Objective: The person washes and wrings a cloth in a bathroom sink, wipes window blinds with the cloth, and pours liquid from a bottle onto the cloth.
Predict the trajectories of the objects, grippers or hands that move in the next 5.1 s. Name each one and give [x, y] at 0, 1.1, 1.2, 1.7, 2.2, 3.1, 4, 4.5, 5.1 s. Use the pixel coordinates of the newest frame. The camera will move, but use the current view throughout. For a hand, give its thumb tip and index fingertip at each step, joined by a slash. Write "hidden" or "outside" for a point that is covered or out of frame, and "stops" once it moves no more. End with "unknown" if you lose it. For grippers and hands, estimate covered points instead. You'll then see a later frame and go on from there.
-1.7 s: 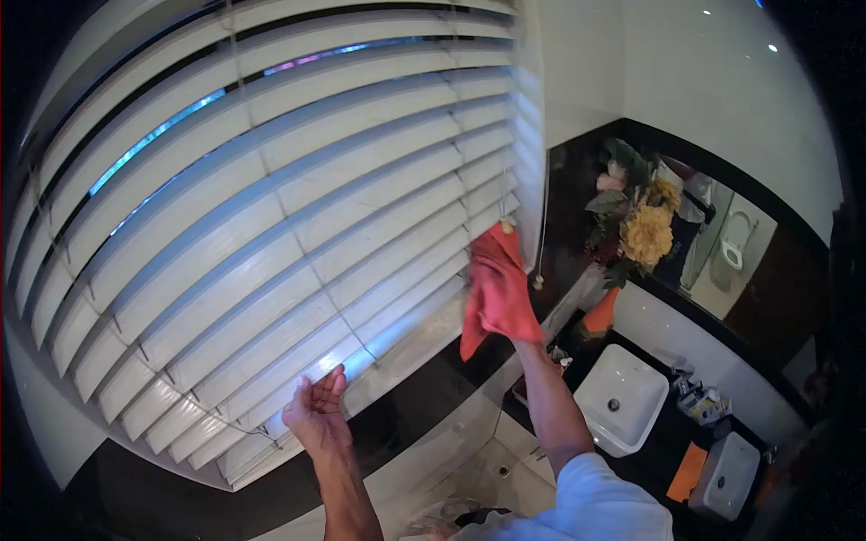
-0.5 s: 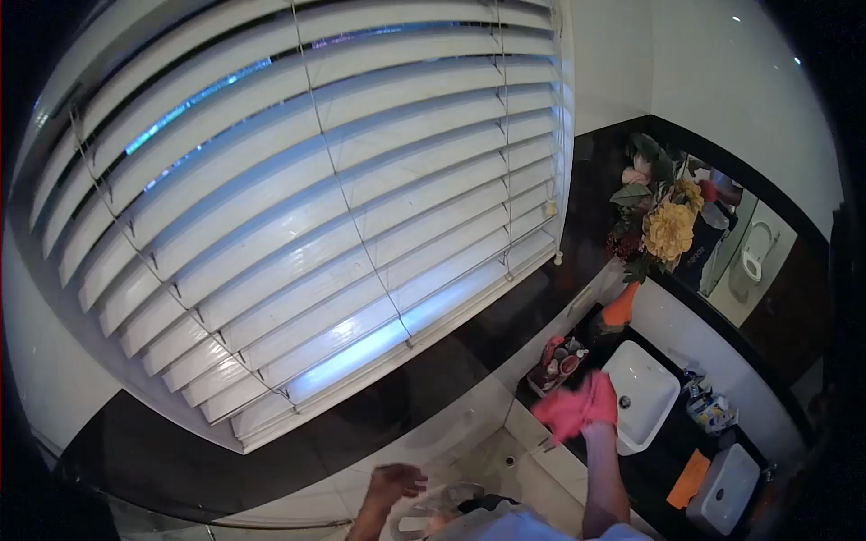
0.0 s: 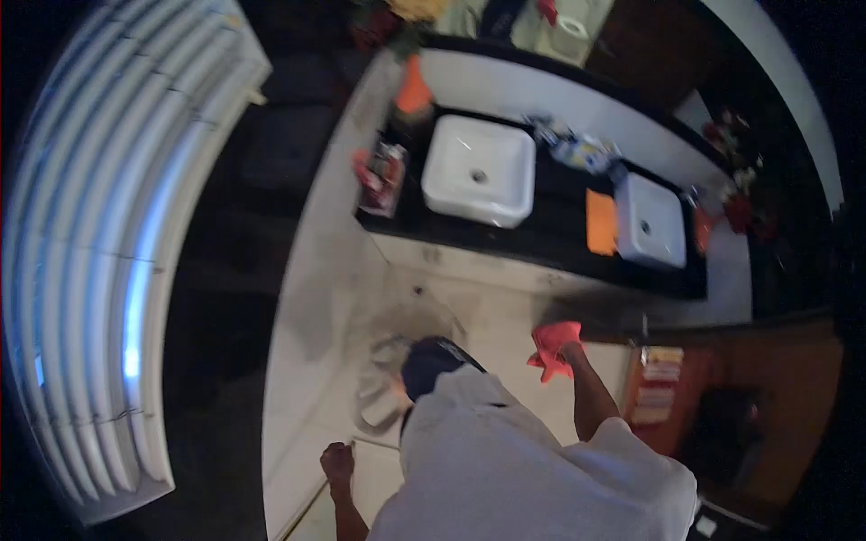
red cleaning cloth: [553, 348] [487, 166] [487, 166] [487, 166] [487, 166] [620, 399] [688, 443] [722, 448] [689, 505]

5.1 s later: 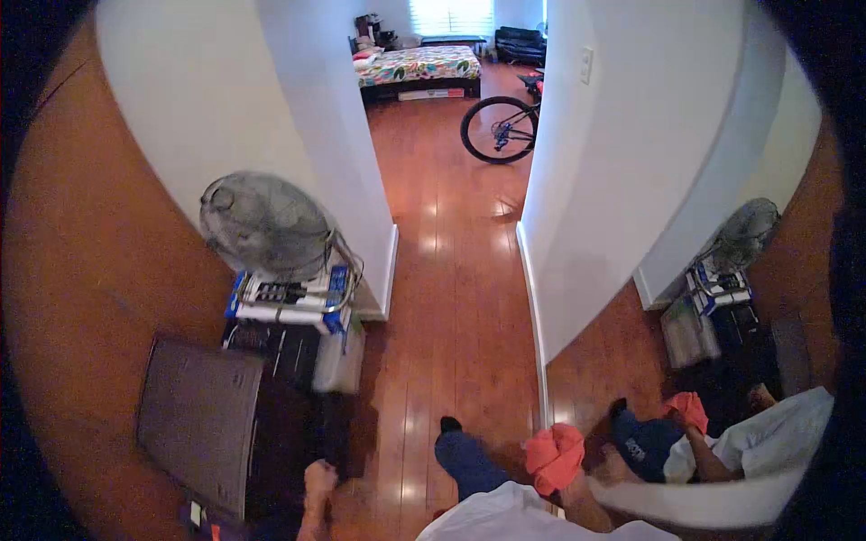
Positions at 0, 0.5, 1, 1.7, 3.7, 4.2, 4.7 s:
red cleaning cloth: [555, 457] [480, 227] [496, 153] [400, 77] hidden [222, 119] hidden
left hand: [335, 471]/[333, 477] [411, 255]/[410, 261] [430, 141]/[430, 145] [354, 111]/[354, 115] unknown
right hand: [550, 436]/[547, 440] [472, 215]/[474, 219] [491, 130]/[487, 136] [398, 71]/[398, 74] unknown

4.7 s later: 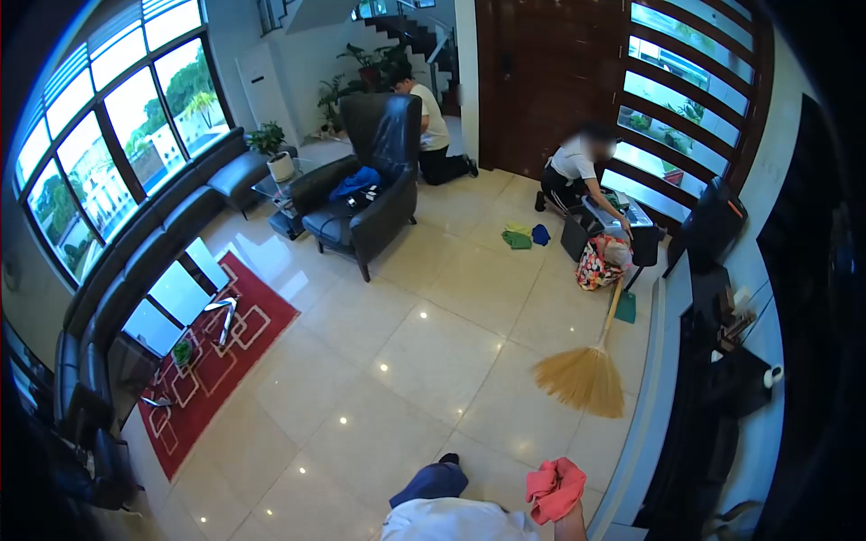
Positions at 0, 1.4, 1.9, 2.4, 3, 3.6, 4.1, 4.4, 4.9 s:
red cleaning cloth: hidden [564, 166] [583, 173] [571, 157] [594, 172] [609, 193] [617, 177] [601, 137] [579, 117]
clear bottle of yellow liquid with red cap: hidden hidden hidden hidden [599, 167] [613, 183] [615, 152] [594, 122] [566, 100]

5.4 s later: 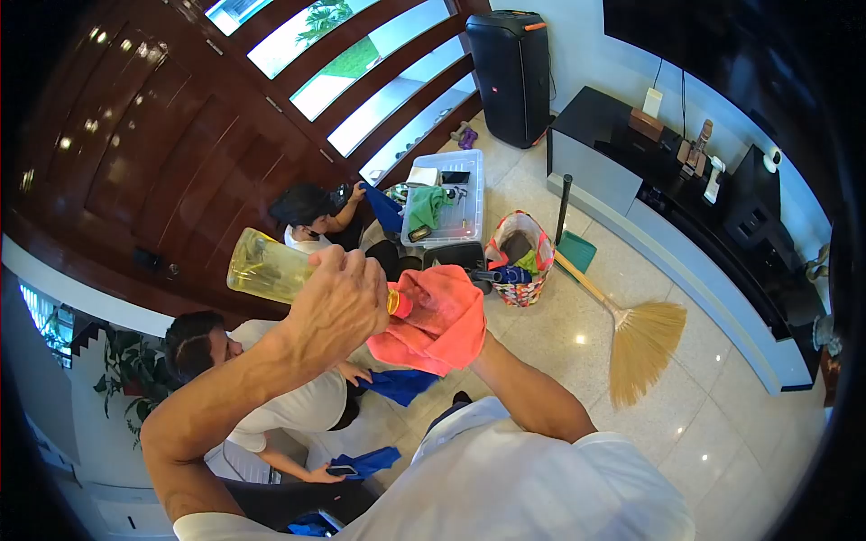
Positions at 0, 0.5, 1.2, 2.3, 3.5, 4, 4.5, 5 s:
red cleaning cloth: [433, 319] [483, 289] [508, 259] [517, 335] [508, 496] [556, 534] [619, 504] [639, 452]
clear bottle of yellow liquid with red cap: [306, 277] [346, 247] [397, 255] [466, 314] [381, 515] outside outside [598, 510]
left hand: [356, 300]/[359, 271] [403, 271]/[396, 251] [414, 283]/[442, 228] [467, 332]/[421, 305] [411, 511]/[412, 498] outside outside/[541, 530] [609, 490]/[581, 484]
right hand: [394, 320]/[411, 300] [444, 286]/[466, 264] [475, 277]/[464, 246] [493, 292]/[476, 311] [487, 486]/[463, 477] outside/[502, 538] [595, 514]/[568, 516] [636, 425]/[622, 445]

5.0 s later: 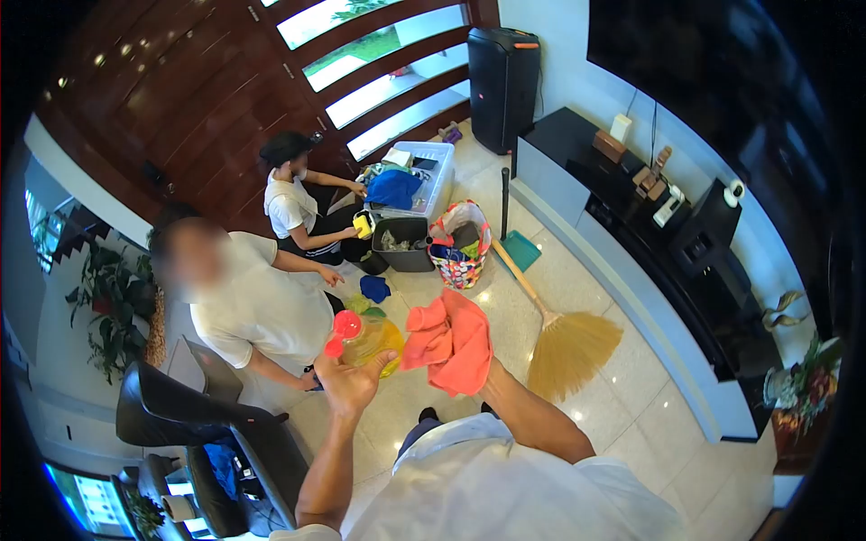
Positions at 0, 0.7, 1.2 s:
red cleaning cloth: [448, 342] [461, 314] [431, 236]
clear bottle of yellow liquid with red cap: [368, 342] [427, 293] [381, 223]
left hand: [401, 355]/[372, 329] [417, 305]/[410, 294] [372, 242]/[371, 222]
right hand: [441, 307]/[429, 326] [436, 305]/[446, 301] [424, 227]/[421, 232]

